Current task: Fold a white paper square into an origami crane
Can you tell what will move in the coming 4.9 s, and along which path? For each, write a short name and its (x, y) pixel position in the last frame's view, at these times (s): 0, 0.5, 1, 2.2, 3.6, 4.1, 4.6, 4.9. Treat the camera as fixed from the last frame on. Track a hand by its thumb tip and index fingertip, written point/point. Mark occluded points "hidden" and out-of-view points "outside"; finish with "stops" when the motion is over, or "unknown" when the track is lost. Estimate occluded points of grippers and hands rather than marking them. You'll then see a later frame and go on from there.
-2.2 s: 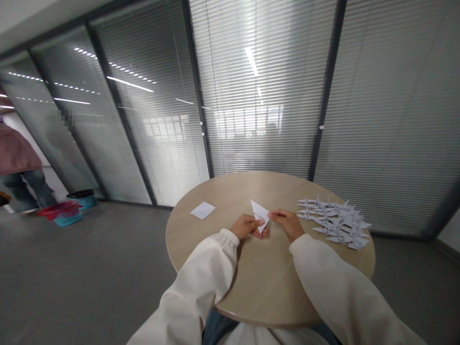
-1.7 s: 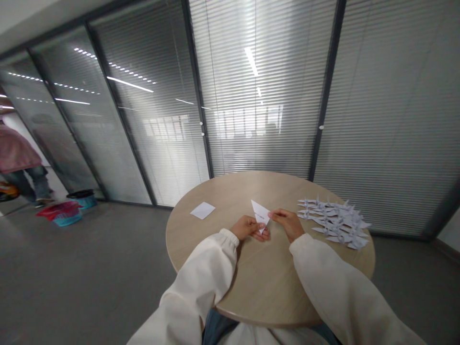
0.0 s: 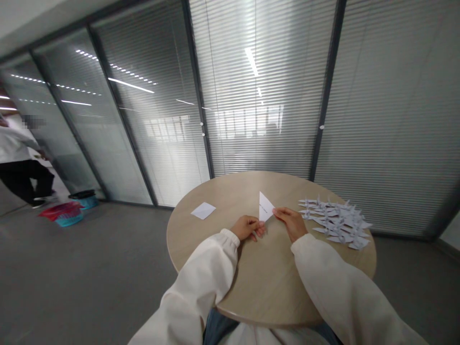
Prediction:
white folded origami paper: (265, 209) (265, 209) (264, 211) (261, 212) (262, 221) (262, 219) stops
left hand: (265, 223)/(265, 231) (264, 221)/(265, 226) (263, 220)/(263, 223) (261, 219)/(264, 215) (260, 216)/(258, 208) (263, 219)/(263, 223) (266, 223)/(265, 230) (263, 221)/(260, 230)
right hand: (275, 212)/(274, 212) (274, 212)/(273, 212) (273, 213)/(272, 213) (270, 217)/(269, 219) stops

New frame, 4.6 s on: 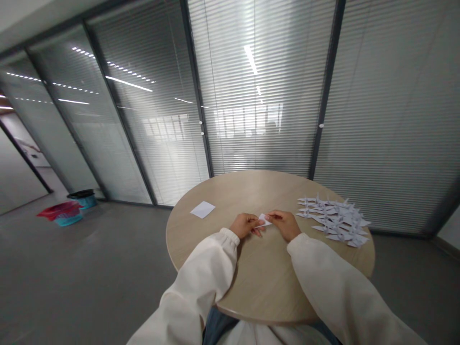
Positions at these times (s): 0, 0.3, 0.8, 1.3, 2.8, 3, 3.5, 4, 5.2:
left hand: (264, 222)/(263, 229) (262, 221)/(259, 230) (259, 216)/(254, 227) (262, 226)/(262, 208) (257, 211)/(258, 209) (256, 210)/(258, 209) (257, 213)/(259, 211) (263, 230)/(264, 218) (254, 209)/(255, 217)
right hand: (266, 217)/(265, 217) (267, 216)/(265, 217) (268, 215)/(266, 216) (268, 217)/(265, 214) (264, 222)/(262, 218) (265, 220)/(262, 218) (275, 209)/(272, 212) (274, 210)/(272, 212) (269, 216)/(265, 212)

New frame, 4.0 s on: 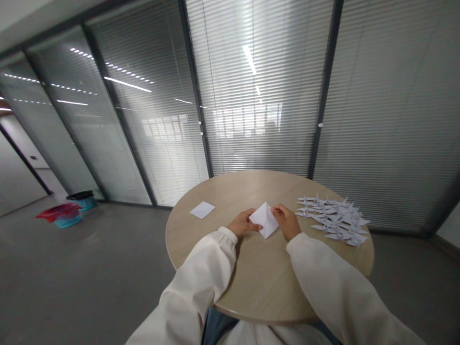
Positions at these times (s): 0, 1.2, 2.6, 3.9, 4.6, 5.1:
white folded origami paper: (264, 219) (258, 220) (253, 224) (257, 225) (256, 227) (254, 228)
left hand: (262, 229)/(263, 217) (253, 208)/(254, 216) (253, 211)/(253, 217) (258, 211)/(258, 216) (254, 208)/(256, 214) (250, 206)/(253, 215)
right hand: (273, 209)/(271, 211) (268, 215)/(264, 211) (265, 225)/(254, 221) (260, 222)/(260, 223) (260, 222)/(259, 224) (257, 224)/(258, 228)

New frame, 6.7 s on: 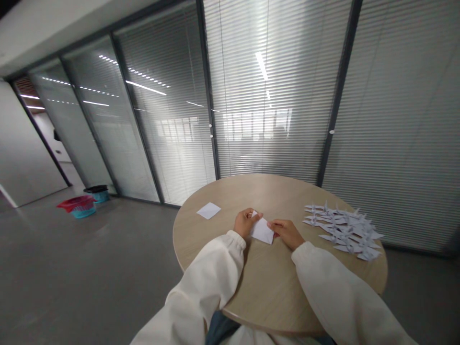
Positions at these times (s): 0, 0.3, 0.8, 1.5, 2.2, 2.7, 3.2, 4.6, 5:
white folded origami paper: (262, 230) (264, 232) (267, 230) (271, 235) (274, 229) (275, 230) (264, 220) (267, 220) (267, 220)
left hand: (263, 215)/(259, 219) (267, 219)/(262, 219) (265, 217)/(262, 215) (269, 223)/(267, 225) (267, 221)/(268, 225) (267, 221)/(268, 227) (262, 216)/(262, 221) (269, 226)/(271, 224) (269, 227)/(270, 226)
right hand: (268, 224)/(265, 229) (269, 225)/(267, 229) (273, 219)/(271, 221) (273, 219)/(272, 222) (279, 214)/(277, 216) (278, 215)/(276, 217) (276, 223)/(267, 214) (271, 224)/(273, 223) (271, 224)/(274, 214)

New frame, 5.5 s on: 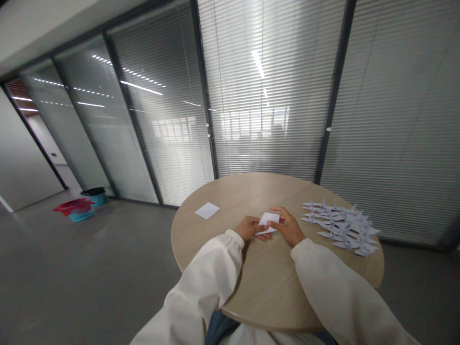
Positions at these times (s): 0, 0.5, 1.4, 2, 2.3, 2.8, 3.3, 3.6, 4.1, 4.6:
left hand: (269, 228)/(271, 229) (263, 220)/(261, 216) (258, 211)/(258, 212) (260, 213)/(259, 215) (260, 212)/(259, 214) (257, 208)/(258, 212) (254, 206)/(254, 213) (251, 206)/(253, 212) (257, 205)/(260, 211) (260, 207)/(261, 212)
right hand: (269, 223)/(271, 209) (272, 218)/(275, 211) (271, 218)/(273, 214) (272, 218)/(274, 213) (273, 217)/(275, 212) (273, 217)/(274, 213) (269, 219)/(271, 215) (263, 222)/(266, 217) (266, 219)/(271, 215) (264, 222)/(264, 218)

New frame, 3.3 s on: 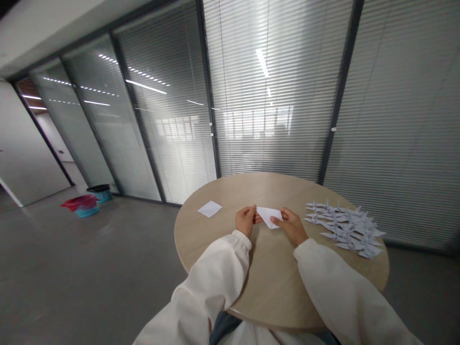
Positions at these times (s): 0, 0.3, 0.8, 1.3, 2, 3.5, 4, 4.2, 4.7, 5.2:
white folded origami paper: (270, 217) (266, 219) (269, 217) (268, 218) (271, 215) (277, 230) (276, 230) (276, 230) (280, 223) (270, 217)
left hand: (257, 205)/(258, 212) (254, 205)/(256, 212) (260, 205)/(263, 211) (264, 206)/(264, 212) (266, 208)/(266, 215) (275, 219)/(274, 225) (276, 220)/(274, 226) (275, 218)/(274, 225) (276, 230)/(279, 212) (266, 211)/(267, 214)
right hand: (272, 219)/(274, 215) (267, 222)/(269, 217) (269, 219)/(274, 215) (267, 222)/(267, 218) (270, 219)/(268, 214) (278, 212)/(278, 216) (282, 210)/(278, 212) (282, 209)/(278, 211) (289, 207)/(285, 208) (276, 213)/(279, 206)

